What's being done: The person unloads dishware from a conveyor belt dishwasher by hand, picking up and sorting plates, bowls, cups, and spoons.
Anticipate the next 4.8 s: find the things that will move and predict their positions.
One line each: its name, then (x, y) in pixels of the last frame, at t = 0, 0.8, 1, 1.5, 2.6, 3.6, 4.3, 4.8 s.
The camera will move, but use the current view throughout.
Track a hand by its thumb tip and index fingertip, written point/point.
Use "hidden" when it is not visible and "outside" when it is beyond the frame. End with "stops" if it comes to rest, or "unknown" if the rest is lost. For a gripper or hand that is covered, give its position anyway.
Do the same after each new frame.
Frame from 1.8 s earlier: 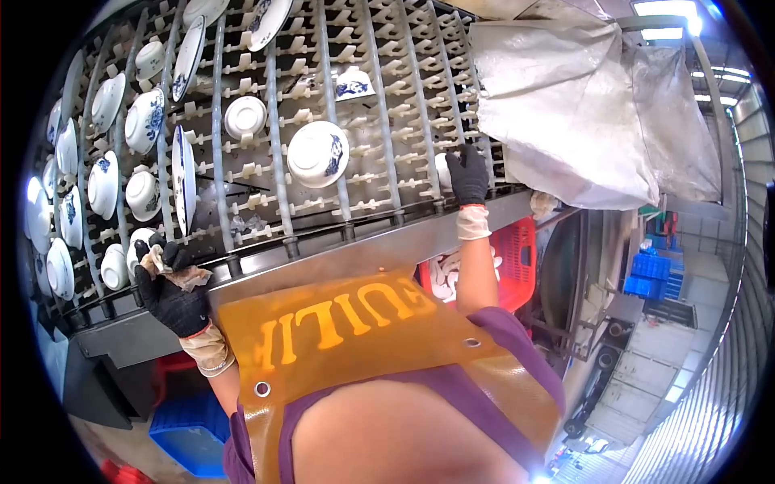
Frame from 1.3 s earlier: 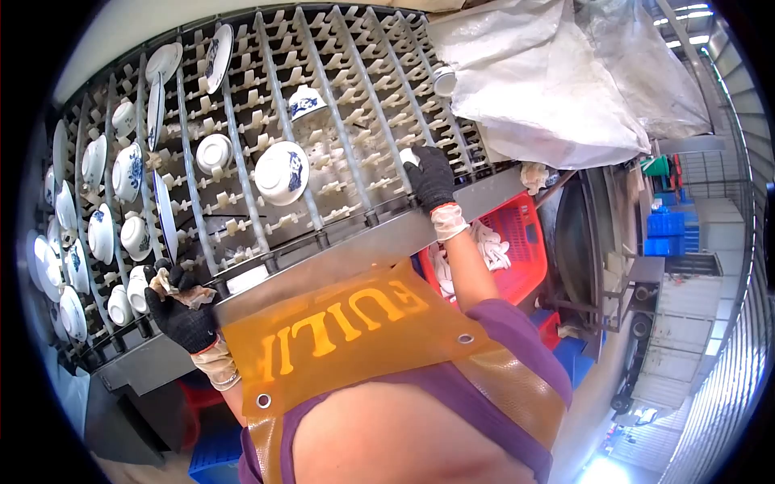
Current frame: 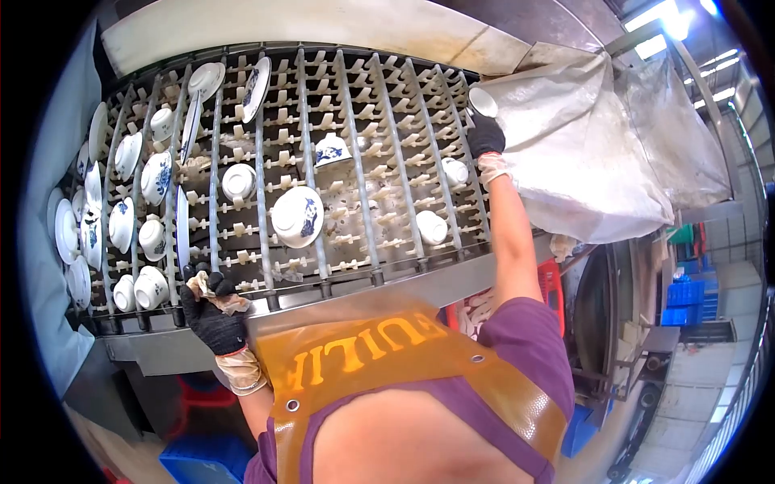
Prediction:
crumpled wrapper scraps: (216, 293) (242, 286) (252, 280) (234, 321) hidden hidden hidden hidden
blue-patterned white bowl: (482, 103) (483, 104) (468, 102) (452, 99) stops
blue-patterned white bowl: hidden hidden hidden hidden hidden hidden (537, 140) (498, 151)
left hand: (182, 292)/(196, 272) (208, 281)/(214, 257) (217, 278)/(236, 271) (203, 332)/(210, 318) (211, 388)/(205, 379) (443, 261)/(442, 252) (457, 255)/(459, 248) (468, 252)/(469, 244)
right hand: (471, 126)/(468, 119) (467, 109)/(468, 109) (474, 90)/(471, 88) (460, 157)/(459, 149) (438, 218)/(433, 214) (435, 267)/(435, 253) (518, 152)/(529, 139) (511, 129)/(511, 119)

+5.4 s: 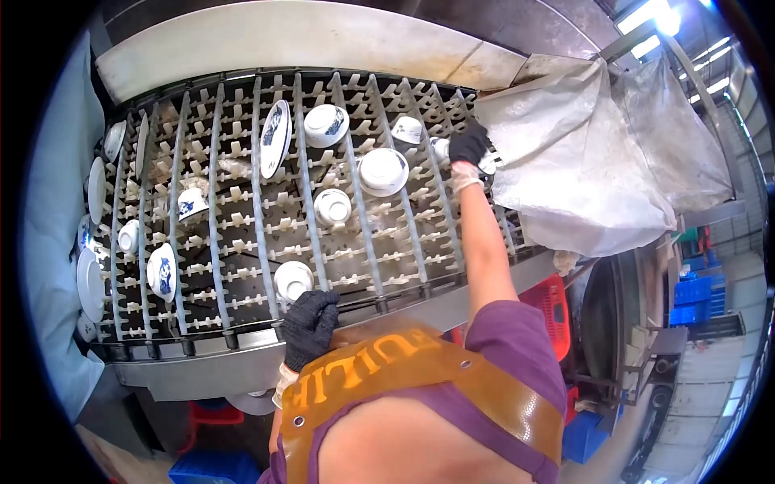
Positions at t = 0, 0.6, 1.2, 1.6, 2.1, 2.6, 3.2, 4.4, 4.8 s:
blue-patterned white bowl: (482, 160) (462, 164) (419, 208) stops
blue-patterned white plate: hidden hidden hidden hidden hidden hidden hidden (404, 129) (436, 65)
left hand: (331, 311)/(332, 301) (351, 306)/(353, 295) (359, 293)/(362, 286) (380, 288)/(375, 288) (416, 275)/(401, 267) (425, 272)/(413, 262) (397, 298)/(386, 288) (515, 394)/(521, 397) (521, 378)/(530, 373)
right hand: (447, 133)/(465, 120) (459, 162)/(458, 158) (525, 269)/(533, 266) (517, 288)/(522, 281) (495, 280)/(500, 273) (570, 199)/(566, 189) (514, 222)/(510, 207) (462, 124)/(462, 110) (508, 87)/(500, 77)

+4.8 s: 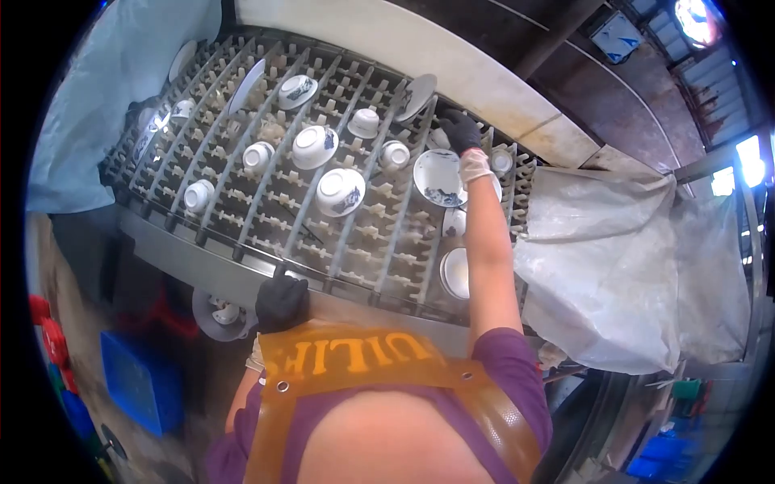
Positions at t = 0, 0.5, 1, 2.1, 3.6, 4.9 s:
blue-patterned white plate: (490, 188) (490, 188) (497, 179) (443, 270) (419, 250) (419, 250)
blue-patterned white bowl: (459, 272) (459, 272) (459, 272) (459, 272) (478, 268) (495, 230)
blue-patterned white bowl: hidden hidden hidden (526, 230) (526, 230) (524, 203)
left hand: (303, 289)/(304, 283) (317, 298)/(319, 289) (333, 301)/(334, 289) (394, 266)/(391, 257) (382, 281)/(388, 259) (461, 286)/(459, 277)
right hand: (440, 124)/(445, 117) (478, 154)/(482, 152) (510, 165)/(516, 160) (461, 247)/(466, 236) (496, 269)/(495, 258) (532, 206)/(531, 200)

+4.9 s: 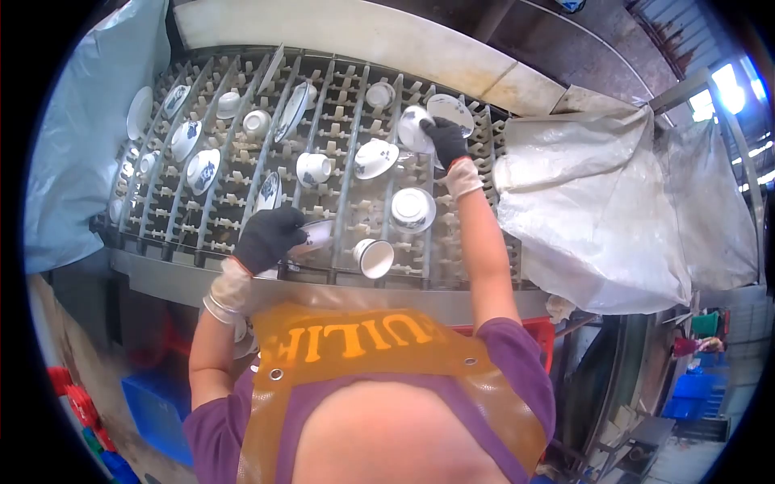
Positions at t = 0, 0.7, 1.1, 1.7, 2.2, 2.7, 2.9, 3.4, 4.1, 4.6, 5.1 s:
blue-patterned white bowl: (312, 236) (312, 203) stops
small patterned saucer: (451, 115) (458, 103) (436, 102) stops
blue-patterned white plate: (503, 173) (503, 173) (480, 180) (460, 178) (460, 178) (458, 181) (455, 176) (449, 180) stops
small white cup: (373, 257) (373, 257) (373, 257) (373, 257) (397, 253) (439, 253) stops
small white cup: hidden hidden hidden hidden hidden hidden (540, 182) (540, 182) (488, 198) (474, 208) (474, 208)
left hand: (303, 234)/(304, 224) (310, 177)/(309, 178) (304, 161)/(302, 161) (316, 133)/(311, 131) (382, 180)/(382, 175) (436, 194)/(439, 179) (437, 194)/(433, 172) (443, 208)/(442, 205) (456, 230)/(455, 227) (260, 307)/(263, 304) (264, 341)/(257, 339)
right hand: (419, 126)/(422, 122) (473, 100)/(483, 98) (471, 169)/(470, 161) (425, 224)/(425, 203) (418, 246)/(416, 239) (472, 218)/(481, 204) (466, 211)/(473, 198) (502, 193)/(508, 180) (502, 192)/(496, 186) (492, 231)/(490, 224) (491, 237)/(488, 229)

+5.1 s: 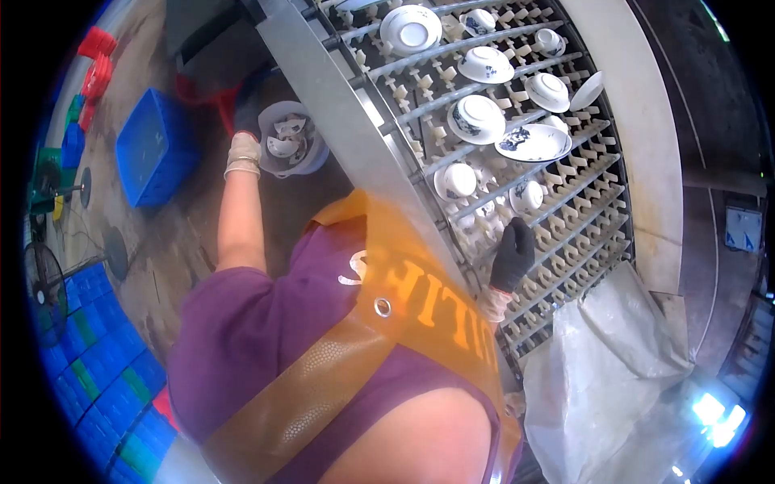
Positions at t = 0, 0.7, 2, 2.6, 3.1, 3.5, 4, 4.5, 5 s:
left hand: (261, 87)/(259, 84) (475, 229)/(483, 231) (498, 273)/(492, 272) (501, 290)/(507, 284) (507, 308)/(511, 299) (508, 311)/(514, 302) (511, 317)/(516, 309) (516, 329)/(519, 319) (519, 336)/(522, 326)
right hand: (510, 229)/(515, 220) (441, 226)/(437, 226) (464, 247)/(462, 244) (472, 264)/(470, 261) (478, 278)/(477, 274) (483, 290)/(483, 286) (487, 302)/(487, 298) (492, 314)/(493, 310) (497, 321)/(498, 317)

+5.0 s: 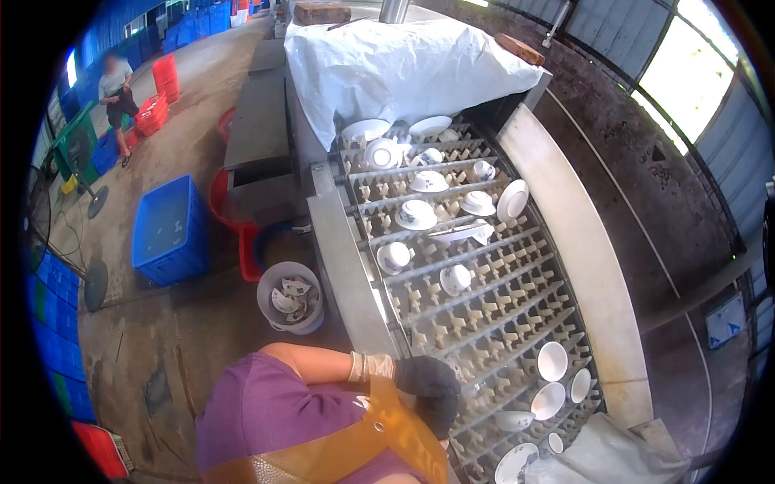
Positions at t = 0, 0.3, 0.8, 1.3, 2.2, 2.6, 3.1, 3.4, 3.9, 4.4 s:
white bowl: (552, 361) (552, 361) (552, 361) (552, 361) (552, 361) (552, 361) (552, 361) (552, 361) (562, 345) (556, 343)
left hand: (449, 394)/(454, 390) (451, 399)/(456, 395) (454, 408)/(461, 405) (458, 420)/(465, 416) (464, 438)/(473, 433) (464, 440)/(474, 439) (460, 448)/(468, 444) (420, 414)/(432, 409) (418, 419)/(427, 414) (423, 426)/(432, 423)
right hand: (427, 387)/(427, 379) (430, 390)/(430, 381) (434, 398)/(435, 389) (438, 413)/(439, 404) (447, 434)/(449, 427) (447, 438)/(450, 432) (451, 444)/(453, 438) (525, 429)/(529, 424) (567, 348)/(570, 345) (592, 372)/(594, 367)

